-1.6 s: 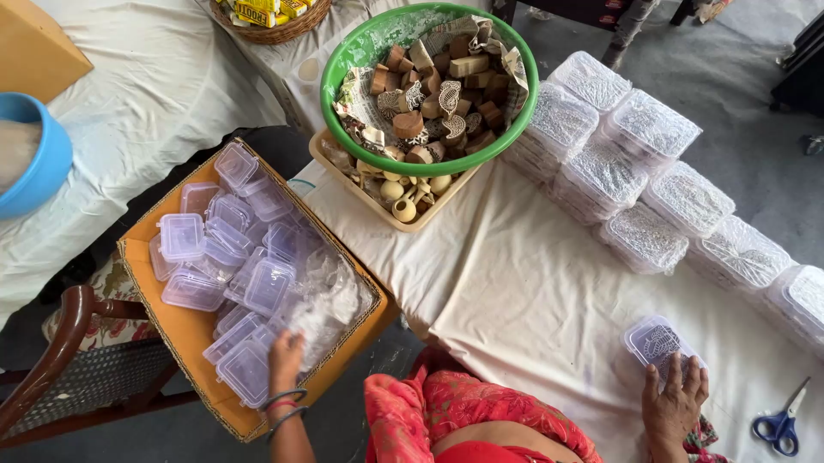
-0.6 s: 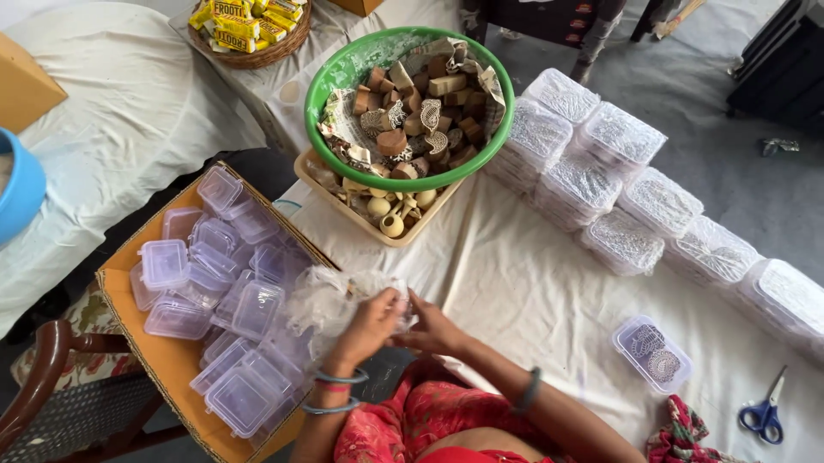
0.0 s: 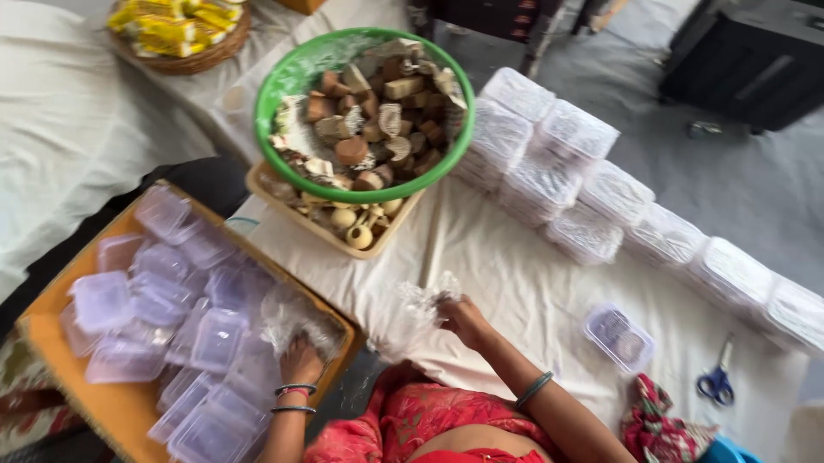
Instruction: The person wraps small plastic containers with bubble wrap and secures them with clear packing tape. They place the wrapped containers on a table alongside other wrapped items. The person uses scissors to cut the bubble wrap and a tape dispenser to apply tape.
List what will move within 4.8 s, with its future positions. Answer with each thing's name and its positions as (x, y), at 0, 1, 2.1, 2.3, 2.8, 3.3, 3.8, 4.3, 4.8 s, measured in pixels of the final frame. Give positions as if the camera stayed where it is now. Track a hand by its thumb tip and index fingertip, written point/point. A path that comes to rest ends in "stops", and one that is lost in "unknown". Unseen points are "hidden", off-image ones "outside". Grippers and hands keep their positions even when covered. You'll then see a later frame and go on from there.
clear bubble wrap sheet: (412, 315) (569, 379) (533, 362) (547, 380) (582, 357) (595, 379) (586, 362) (606, 396) (601, 374)
left hand: (325, 350)/(314, 338) (302, 332)/(302, 334) (481, 346)/(468, 301) (561, 371)/(550, 328) (585, 338)/(581, 344) (592, 332)/(594, 336) (595, 334)/(595, 337) (600, 376)/(600, 362) (574, 326)/(575, 326)
right hand: (442, 306)/(433, 302) (590, 378)/(579, 352) (580, 351)/(563, 340) (593, 368)/(580, 352) (653, 403)/(640, 399) (638, 385)/(635, 373) (631, 399)/(678, 375) (655, 379)/(645, 371) (679, 393)/(654, 388)

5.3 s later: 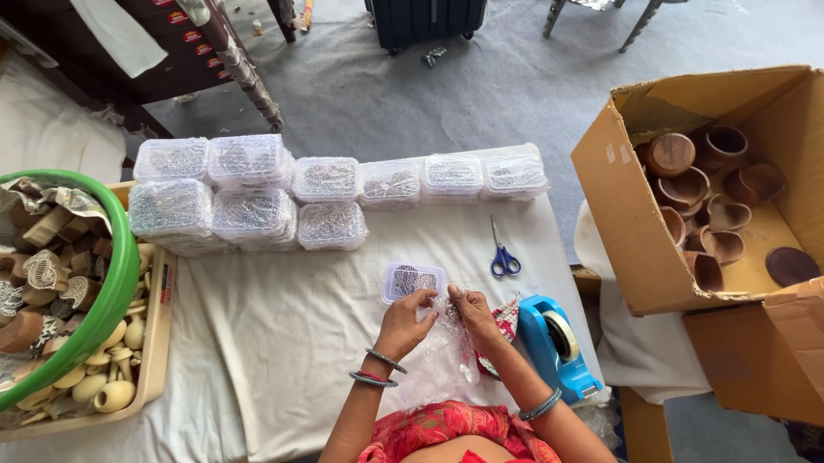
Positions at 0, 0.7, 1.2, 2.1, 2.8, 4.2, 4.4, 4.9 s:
clear bubble wrap sheet: (444, 337) (436, 331) (436, 340) (411, 330) (413, 326) (430, 334) (424, 336) (417, 315)
left hand: (437, 313)/(435, 295) (415, 299)/(418, 299) (439, 315)/(433, 311) (383, 291)/(390, 298) (382, 298)/(382, 301) (432, 316)/(429, 302) (432, 312)/(427, 305) (385, 287)/(384, 293)
right hand: (454, 288)/(445, 305) (452, 295)/(449, 311) (444, 302)/(450, 317) (437, 309)/(433, 308) (445, 307)/(444, 300) (438, 303)/(447, 310) (437, 303)/(439, 312) (449, 295)/(443, 292)

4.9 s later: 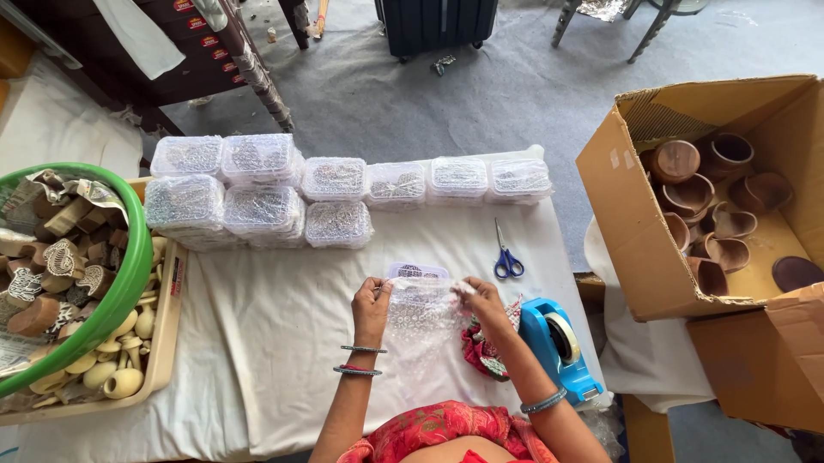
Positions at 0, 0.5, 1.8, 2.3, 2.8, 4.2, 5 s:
clear bubble wrap sheet: (422, 310) (424, 298) (425, 288) (409, 285) (413, 288) (427, 287) (410, 284)
left hand: (391, 281)/(390, 288) (383, 271)/(388, 283) (385, 258)/(384, 267) (376, 264)/(373, 265) (394, 255)/(392, 257) (413, 319)/(405, 264) (392, 309)/(374, 266)
right hand: (454, 291)/(448, 288) (454, 264)/(454, 261) (461, 276)/(469, 263) (416, 292)/(438, 257) (414, 292)/(435, 257) (466, 308)/(468, 296) (418, 318)/(428, 265)

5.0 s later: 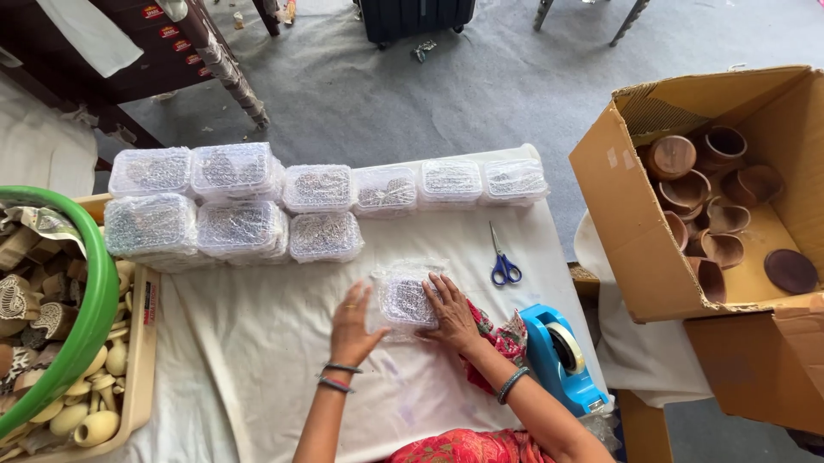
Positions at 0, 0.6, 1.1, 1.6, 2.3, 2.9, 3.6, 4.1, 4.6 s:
clear bubble wrap sheet: (407, 301) (417, 305) (421, 319) (413, 315) (411, 299) (411, 293) (402, 300) stops
left hand: (389, 328)/(368, 284) (400, 327)/(392, 271) (391, 299)/(385, 321) (394, 325)/(397, 337) (420, 330)/(416, 314) (432, 344)/(427, 310) (427, 343)/(426, 305) (424, 341)/(429, 307) (419, 339)/(429, 306)
right hand: (417, 336)/(425, 280) (428, 336)/(435, 275) (453, 287)/(458, 308) (445, 352)/(440, 318) (430, 296)/(438, 294) (419, 261)/(428, 263) (413, 282)/(418, 279) (411, 282)/(408, 275) (413, 287)/(394, 278)

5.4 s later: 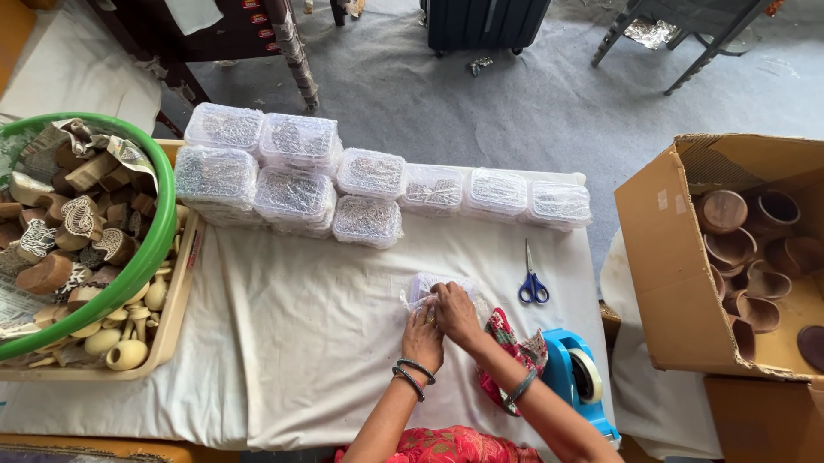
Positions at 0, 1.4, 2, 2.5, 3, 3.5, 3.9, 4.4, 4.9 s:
left hand: (439, 338)/(443, 310) (430, 332)/(447, 303) (431, 334)/(435, 296) (420, 317)/(433, 294) (439, 304)/(438, 280) (431, 302)/(433, 300) (439, 309)/(435, 296) (433, 311)/(434, 293) (402, 310)/(405, 289)
right hand: (429, 304)/(429, 295) (450, 295)/(449, 291) (445, 315)/(442, 296) (459, 321)/(472, 308) (455, 296)/(465, 300) (456, 292)/(466, 301) (455, 298)/(460, 277) (449, 302)/(448, 283) (437, 313)/(442, 288)

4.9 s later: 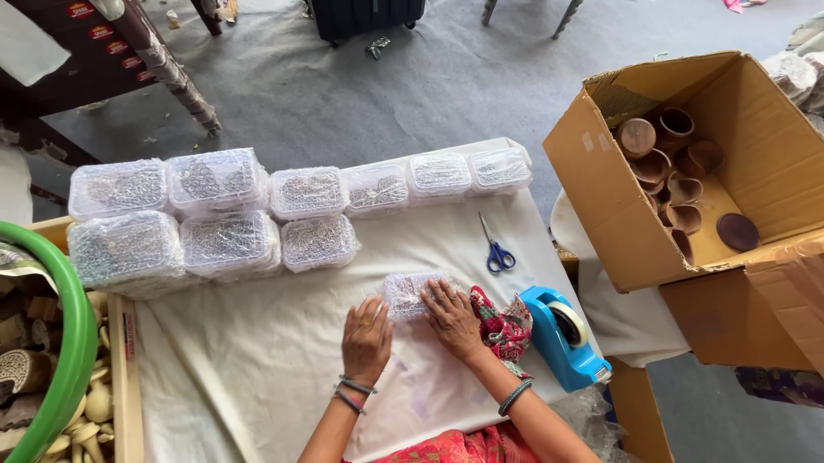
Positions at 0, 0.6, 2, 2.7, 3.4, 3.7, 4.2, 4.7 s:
left hand: (392, 326)/(388, 304) (403, 316)/(411, 299) (399, 311)/(427, 288) stops
right hand: (425, 315)/(423, 289) (426, 315)/(424, 293) (600, 340)/(597, 339) (599, 346)/(597, 346) (609, 361)/(611, 365) (612, 372)/(611, 373) (638, 367)/(632, 360) (592, 346)/(589, 344)

